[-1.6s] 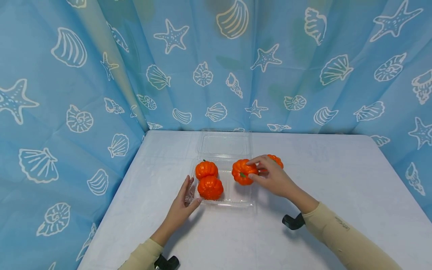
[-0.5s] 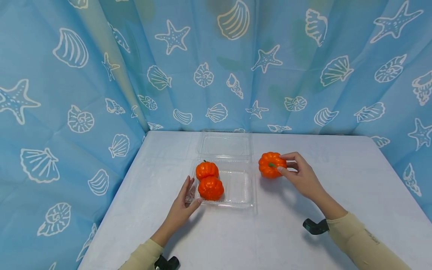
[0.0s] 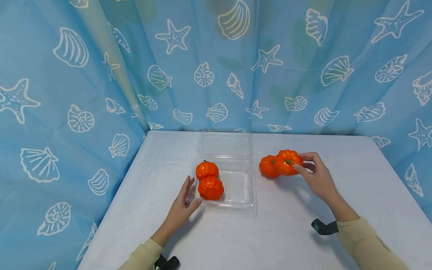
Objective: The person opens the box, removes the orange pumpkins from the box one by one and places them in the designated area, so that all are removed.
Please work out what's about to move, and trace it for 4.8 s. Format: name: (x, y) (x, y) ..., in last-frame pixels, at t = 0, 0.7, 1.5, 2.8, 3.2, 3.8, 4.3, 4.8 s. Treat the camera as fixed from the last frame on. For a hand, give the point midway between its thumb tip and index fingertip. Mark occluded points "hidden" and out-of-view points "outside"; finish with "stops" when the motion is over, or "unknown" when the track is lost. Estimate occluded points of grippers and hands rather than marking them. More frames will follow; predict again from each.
small orange pumpkin: (289, 163) (297, 167) stops
right hand: (296, 159) (304, 162) (305, 164) (308, 159) (304, 154) (281, 153) (260, 153) (244, 156)

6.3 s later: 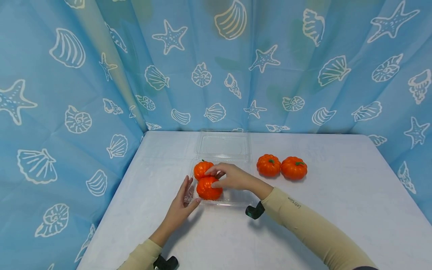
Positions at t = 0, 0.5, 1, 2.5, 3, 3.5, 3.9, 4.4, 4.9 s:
small orange pumpkin: (209, 188) (211, 188) (212, 189) (230, 190) (232, 190) (230, 189) (229, 185) (233, 179) (240, 176)
right hand: (212, 179) (216, 177) (216, 181) (229, 181) (231, 185) (230, 185) (230, 182) (235, 178) (243, 176)

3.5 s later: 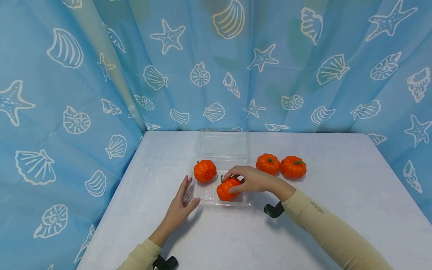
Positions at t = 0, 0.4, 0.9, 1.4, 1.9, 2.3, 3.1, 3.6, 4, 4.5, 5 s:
small orange pumpkin: (229, 189) (228, 185) (232, 180) (239, 177) (250, 178) (262, 182) (269, 184) stops
right hand: (230, 184) (229, 181) (234, 177) (242, 176) (254, 175) (268, 178) (272, 185) (273, 188) (275, 187) (274, 176) (259, 167)

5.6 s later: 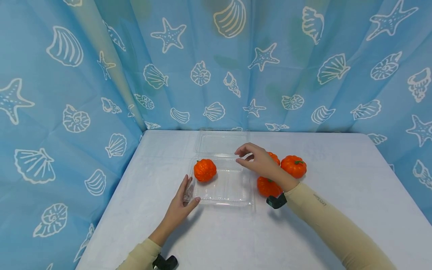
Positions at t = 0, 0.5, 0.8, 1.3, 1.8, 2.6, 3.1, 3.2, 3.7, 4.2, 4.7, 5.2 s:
small orange pumpkin: (205, 171) (205, 171) (205, 171) (205, 171) (206, 174) (206, 175) (207, 176) (207, 176) (210, 173) (218, 171) (230, 166) (247, 163)
right hand: (239, 156) (222, 153) (216, 154) (207, 159) (208, 164) (210, 171) (210, 172) (210, 171) (214, 170) (223, 169) (236, 165) (252, 164)

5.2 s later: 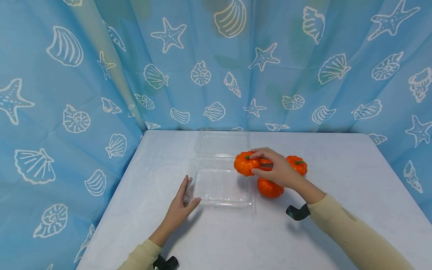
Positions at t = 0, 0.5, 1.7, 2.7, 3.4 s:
small orange pumpkin: (247, 164) (267, 163) (297, 178) (296, 187) (296, 188)
right hand: (253, 164) (272, 164) (301, 181) (299, 189) (301, 187)

